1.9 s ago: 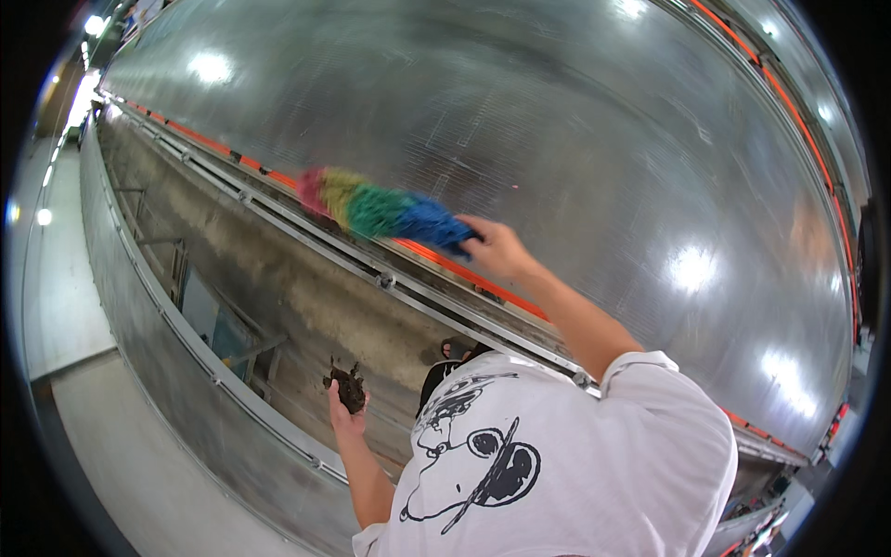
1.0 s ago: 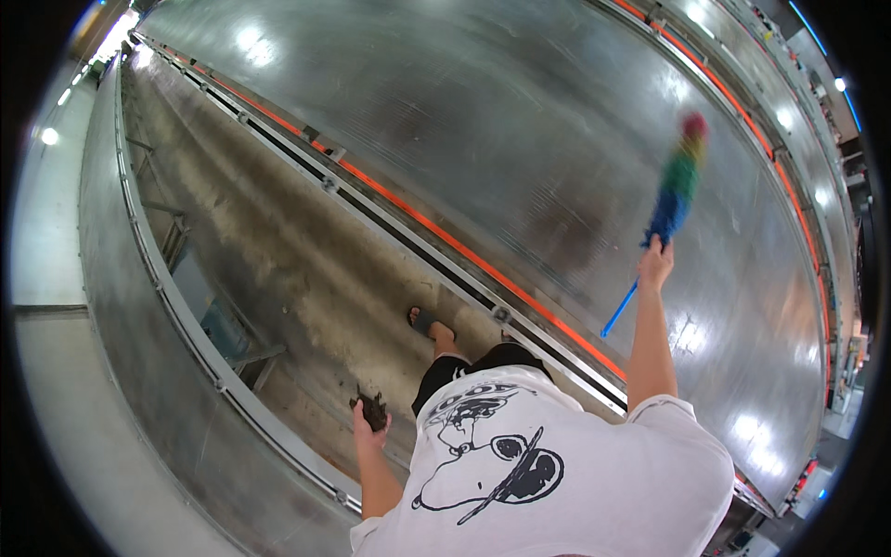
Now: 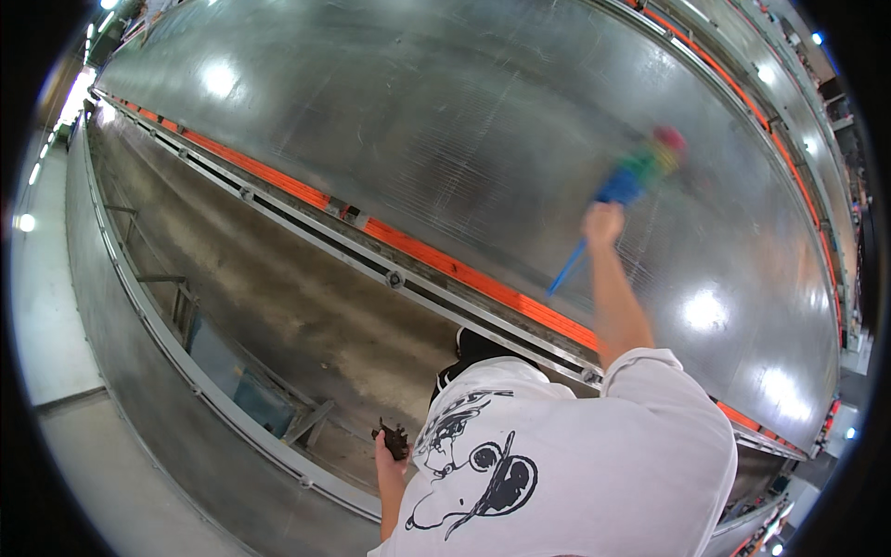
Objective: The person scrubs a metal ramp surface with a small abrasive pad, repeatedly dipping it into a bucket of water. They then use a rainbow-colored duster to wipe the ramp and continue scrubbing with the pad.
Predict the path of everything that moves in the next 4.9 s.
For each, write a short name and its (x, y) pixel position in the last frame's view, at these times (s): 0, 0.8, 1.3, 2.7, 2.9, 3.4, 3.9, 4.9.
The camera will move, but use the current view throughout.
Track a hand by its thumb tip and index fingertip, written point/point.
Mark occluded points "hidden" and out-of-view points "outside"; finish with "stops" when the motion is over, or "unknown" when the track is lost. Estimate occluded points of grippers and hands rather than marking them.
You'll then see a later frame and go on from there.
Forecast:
rainbow-colored duster: (626, 181) (524, 88) (436, 96) (394, 80) (256, 116) (410, 51) (500, 96) (507, 81)
dark brown scrubbing pad: (395, 441) (354, 435) (343, 427) (236, 186) (209, 277) (197, 277) (197, 223) (185, 226)
left hand: (373, 442)/(386, 442) (340, 424)/(348, 425) (329, 418)/(337, 419) (243, 172)/(251, 178) (205, 259)/(212, 264) (190, 259)/(200, 267) (188, 210)/(197, 214) (180, 209)/(188, 213)
right hand: (580, 206)/(575, 211) (504, 108)/(502, 114) (451, 139)/(455, 132) (382, 119)/(387, 122) (295, 124)/(301, 110) (393, 76)/(398, 79) (451, 118)/(463, 126) (477, 89)/(488, 96)

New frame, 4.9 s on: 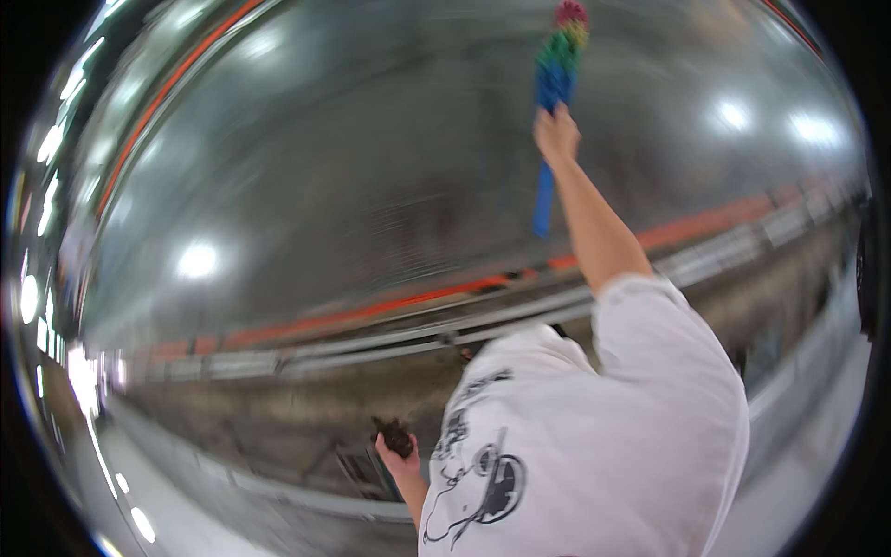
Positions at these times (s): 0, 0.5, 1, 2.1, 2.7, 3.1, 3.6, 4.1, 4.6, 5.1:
rainbow-colored duster: (555, 81) (409, 226) (590, 207) (582, 195) stops
dark brown scrubbing pad: (395, 437) (400, 421) (344, 408) (291, 166) (315, 128) (253, 253) (288, 262) (275, 151) (277, 270) (249, 296)
left hand: (375, 433)/(383, 426) (383, 424)/(391, 415) (323, 407)/(333, 394) (231, 326)/(237, 329) (233, 327)/(239, 330) (223, 328)/(230, 331) (225, 329)/(232, 334) (228, 334)/(232, 338) (227, 329)/(232, 333) (228, 328)/(232, 331)
right hand: (549, 111)/(556, 107) (478, 241)/(471, 216) (596, 247)/(614, 229) (284, 177)/(289, 162) (301, 130)/(306, 126) (252, 256)/(250, 251) (280, 256)/(285, 252) (260, 145)/(267, 136) (278, 275)/(273, 269) (258, 301)/(255, 293)

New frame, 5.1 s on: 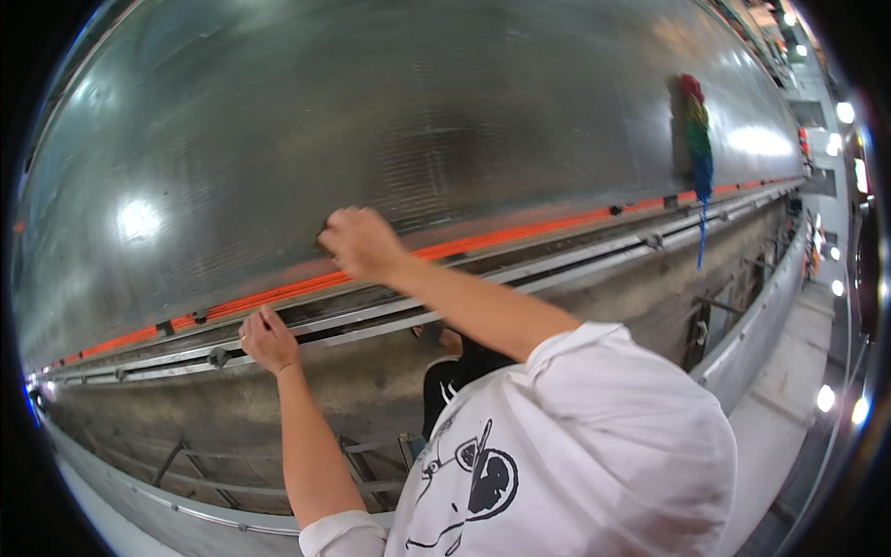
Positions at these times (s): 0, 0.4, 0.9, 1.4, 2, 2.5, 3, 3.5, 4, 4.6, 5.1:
dark brown scrubbing pad: (334, 233) (434, 103) (476, 46) (417, 3) (372, 136) (256, 252) (216, 90) (240, 72) (183, 238) (170, 269) (160, 275)
left hand: (266, 304)/(268, 310) (270, 305)/(271, 312) (274, 316)/(276, 323) (271, 325)/(275, 330) (275, 312)/(277, 315) (157, 334)/(164, 329) (136, 345)/(144, 349) (138, 351)/(148, 356) (137, 345)/(147, 351) (136, 342)/(145, 347) (135, 339)/(144, 343)
right hand: (353, 240)/(350, 225) (429, 96)/(438, 95) (466, 26)/(472, 30) (413, 2)/outside (365, 133)/(366, 122) (244, 256)/(258, 238) (210, 102)/(222, 98) (231, 73)/(246, 73) (176, 232)/(185, 228) (160, 264)/(169, 263) (155, 271)/(161, 268)

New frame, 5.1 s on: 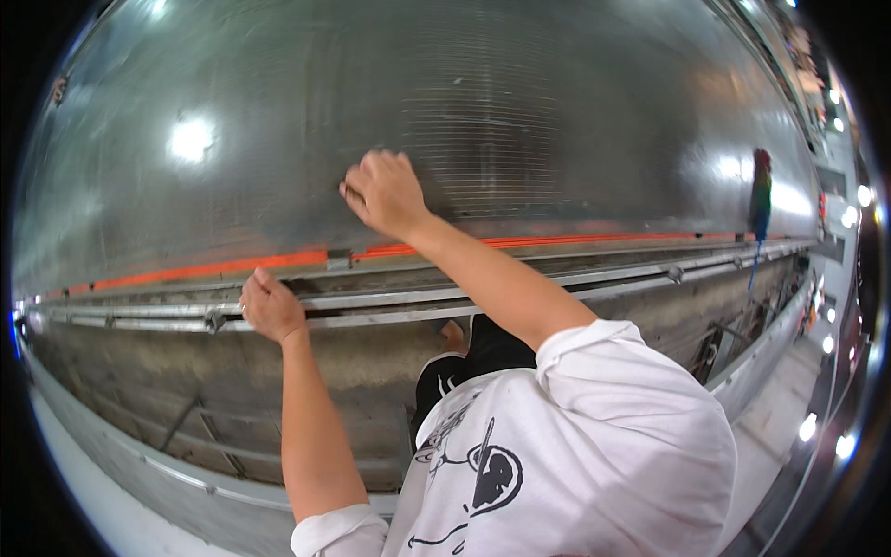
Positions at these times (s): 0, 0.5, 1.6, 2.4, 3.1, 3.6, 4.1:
dark brown scrubbing pad: (365, 184) (408, 201) (442, 78) (296, 52) (245, 133) (223, 128) hidden
left hand: (260, 270)/(264, 277) (264, 258)/(267, 265) (269, 278)/(273, 284) (146, 282)/(149, 288) (137, 275)/(139, 281) (140, 261)/(143, 270) (133, 236)/(142, 236)
right hand: (358, 176)/(368, 175) (408, 200)/(413, 200) (437, 70)/(448, 75) (273, 50)/(287, 52) (232, 131)/(244, 130) (210, 135)/(226, 120) (205, 65)/(213, 42)

